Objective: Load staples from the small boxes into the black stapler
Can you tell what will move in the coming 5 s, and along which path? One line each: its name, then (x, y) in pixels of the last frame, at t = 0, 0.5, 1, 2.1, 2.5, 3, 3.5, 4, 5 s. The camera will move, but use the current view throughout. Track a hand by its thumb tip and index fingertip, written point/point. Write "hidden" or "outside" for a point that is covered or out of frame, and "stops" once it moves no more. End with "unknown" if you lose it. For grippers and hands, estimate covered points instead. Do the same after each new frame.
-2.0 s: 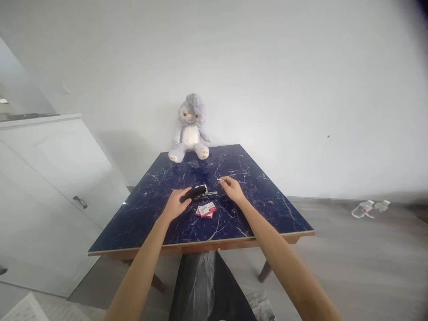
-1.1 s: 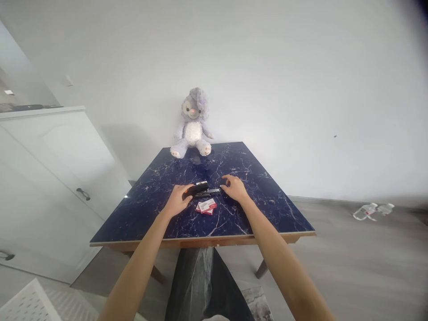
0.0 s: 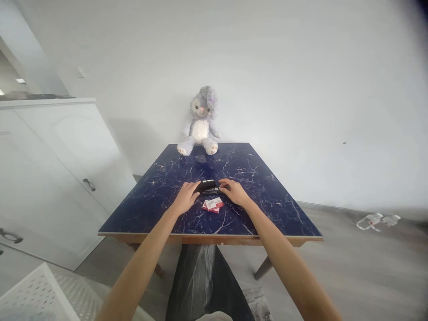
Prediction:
left hand: (199, 192)/(202, 182) (198, 192)/(202, 181) (198, 192)/(202, 182) (198, 194)/(201, 183) (199, 193)/(201, 182) (194, 193)/(198, 185) (193, 194)/(197, 183) (196, 191)/(200, 181) (194, 193)/(190, 177)
right hand: (222, 189)/(218, 183) (221, 190)/(218, 186) (222, 188)/(220, 187) (222, 185)/(220, 185) (221, 183)/(219, 183) (229, 186)/(222, 183) (223, 182)/(221, 183) (223, 177)/(219, 177) (216, 190)/(214, 186)

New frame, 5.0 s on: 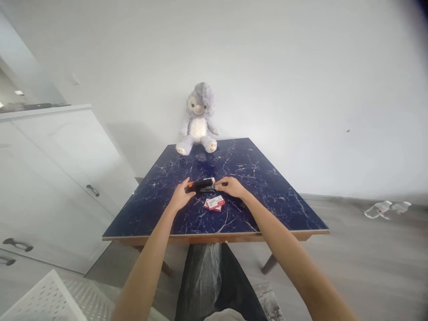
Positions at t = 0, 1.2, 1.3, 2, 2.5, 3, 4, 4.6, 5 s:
black stapler: (202, 185) (203, 186) (200, 185) (200, 186) (201, 185) (201, 185) (220, 179) stops
red and white staple box: (215, 202) (215, 202) (215, 202) (215, 202) (215, 202) (215, 202) (215, 202) (206, 184) (209, 186)
left hand: (195, 192)/(190, 177) (196, 192)/(195, 182) (196, 192)/(196, 182) (195, 192)/(194, 182) (198, 193)/(195, 184) (198, 192)/(195, 183) (207, 185)/(209, 184) (210, 189)/(207, 183) (212, 193)/(211, 182)
right hand: (216, 188)/(215, 184) (218, 188)/(221, 189) (216, 188)/(220, 190) (220, 186)/(221, 188) (217, 186)/(216, 187) (215, 188)/(211, 186) (219, 187)/(218, 170) stops

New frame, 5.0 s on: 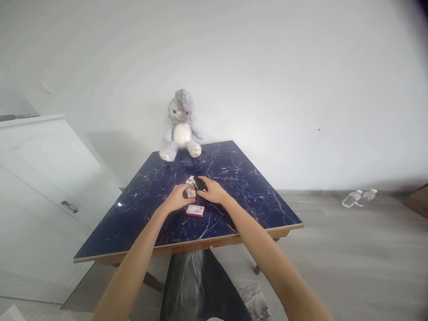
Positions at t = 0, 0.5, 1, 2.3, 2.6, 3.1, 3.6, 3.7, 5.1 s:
black stapler: (201, 185) (201, 188) (201, 187) (201, 188) (200, 188) (201, 189) (238, 169) (246, 167) (247, 172)
red and white staple box: (195, 210) (195, 210) (195, 210) (195, 210) (195, 210) (195, 195) (233, 176) (241, 173) (241, 175)
small white printed staple box: (191, 180) (191, 180) (191, 180) (191, 180) (194, 181) (192, 185) (229, 169) (238, 167) (237, 169)
left hand: (194, 199)/(193, 188) (200, 203)/(197, 193) (200, 202)/(201, 189) (189, 178)/(188, 171) (191, 175)/(194, 181) (197, 205)/(187, 183) (237, 185)/(229, 167) (246, 182)/(238, 165) (195, 184)/(185, 177)
right hand: (199, 191)/(198, 176) (205, 184)/(201, 182) (206, 187)/(202, 185) (204, 184)/(203, 189) (204, 181)/(203, 185) (200, 181)/(202, 187) (235, 171)/(237, 170) (243, 169)/(247, 165) (200, 184)/(203, 167)

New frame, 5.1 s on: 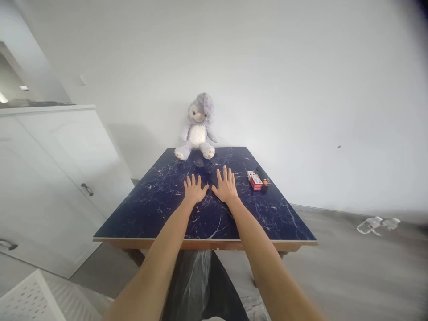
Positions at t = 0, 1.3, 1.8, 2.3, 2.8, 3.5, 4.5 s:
black stapler: (262, 179) (262, 179) (258, 174) (222, 178) (184, 180) (172, 186) (171, 183)
red and white staple box: (255, 182) (255, 182) (250, 180) (216, 185) (177, 187) (163, 186) (160, 180)
small white printed staple box: (251, 175) (251, 175) (249, 173) (212, 179) (177, 180) hidden hidden
left hand: (208, 184)/(198, 176) (202, 185)/(201, 192) (172, 199)/(168, 206) (174, 198)/(171, 205) (177, 198)/(171, 185) (163, 194)/(161, 179) (161, 187)/(155, 180)
right hand: (213, 186)/(218, 169) (237, 184)/(233, 176) (259, 180)/(262, 179) (226, 183)/(226, 179) (186, 185)/(188, 183) (167, 203)/(173, 188) (182, 185)/(181, 174)

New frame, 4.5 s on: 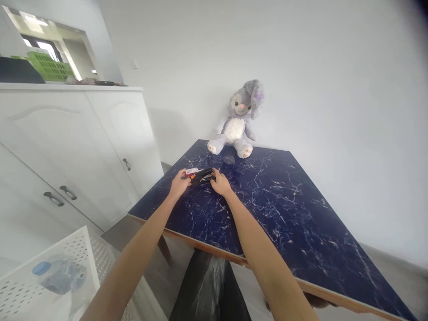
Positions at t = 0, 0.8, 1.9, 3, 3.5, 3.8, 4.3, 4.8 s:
black stapler: (202, 177) (204, 177) (209, 172) (211, 169) stops
red and white staple box: (191, 171) (194, 172) (204, 171) (194, 169) (192, 172) (194, 171) (198, 159) (214, 164)
left hand: (191, 179)/(186, 170) (193, 176)/(187, 171) (205, 167)/(203, 167) (195, 169)/(196, 167) (191, 165)/(191, 166) (198, 171)/(197, 173) (195, 157)/(194, 155) (211, 161)/(210, 162)
right hand: (213, 181)/(212, 169) (215, 181)/(213, 172) (222, 176)/(217, 173) (222, 178)/(219, 172) (222, 179)/(218, 173) (221, 179)/(218, 174) (224, 173)/(221, 172) (228, 168)/(227, 169)

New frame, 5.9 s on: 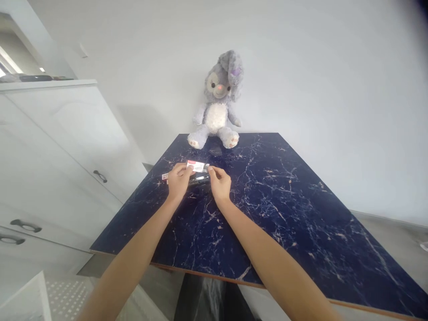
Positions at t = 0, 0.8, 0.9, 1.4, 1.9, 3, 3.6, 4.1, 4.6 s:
black stapler: (197, 179) (197, 179) (197, 179) (197, 179) (197, 179) (184, 181) (186, 181) (187, 180) (184, 183)
red and white staple box: (196, 167) (202, 167) (204, 167) (200, 169) (156, 163) hidden (177, 176) (178, 179) hidden
left hand: (192, 166)/(194, 167) (198, 169)/(194, 163) (199, 170)/(195, 164) (202, 172)/(199, 165) (153, 165)/(156, 164) (189, 185)/(188, 181) (175, 178)/(179, 172) (179, 186)/(183, 185) unknown
right hand: (212, 168)/(210, 168) (218, 166)/(213, 167) (219, 166)/(213, 169) (212, 168)/(208, 166) (211, 177)/(213, 166) (198, 189)/(200, 166) (199, 187)/(199, 175) (197, 189)/(197, 178) (196, 192)/(196, 172)

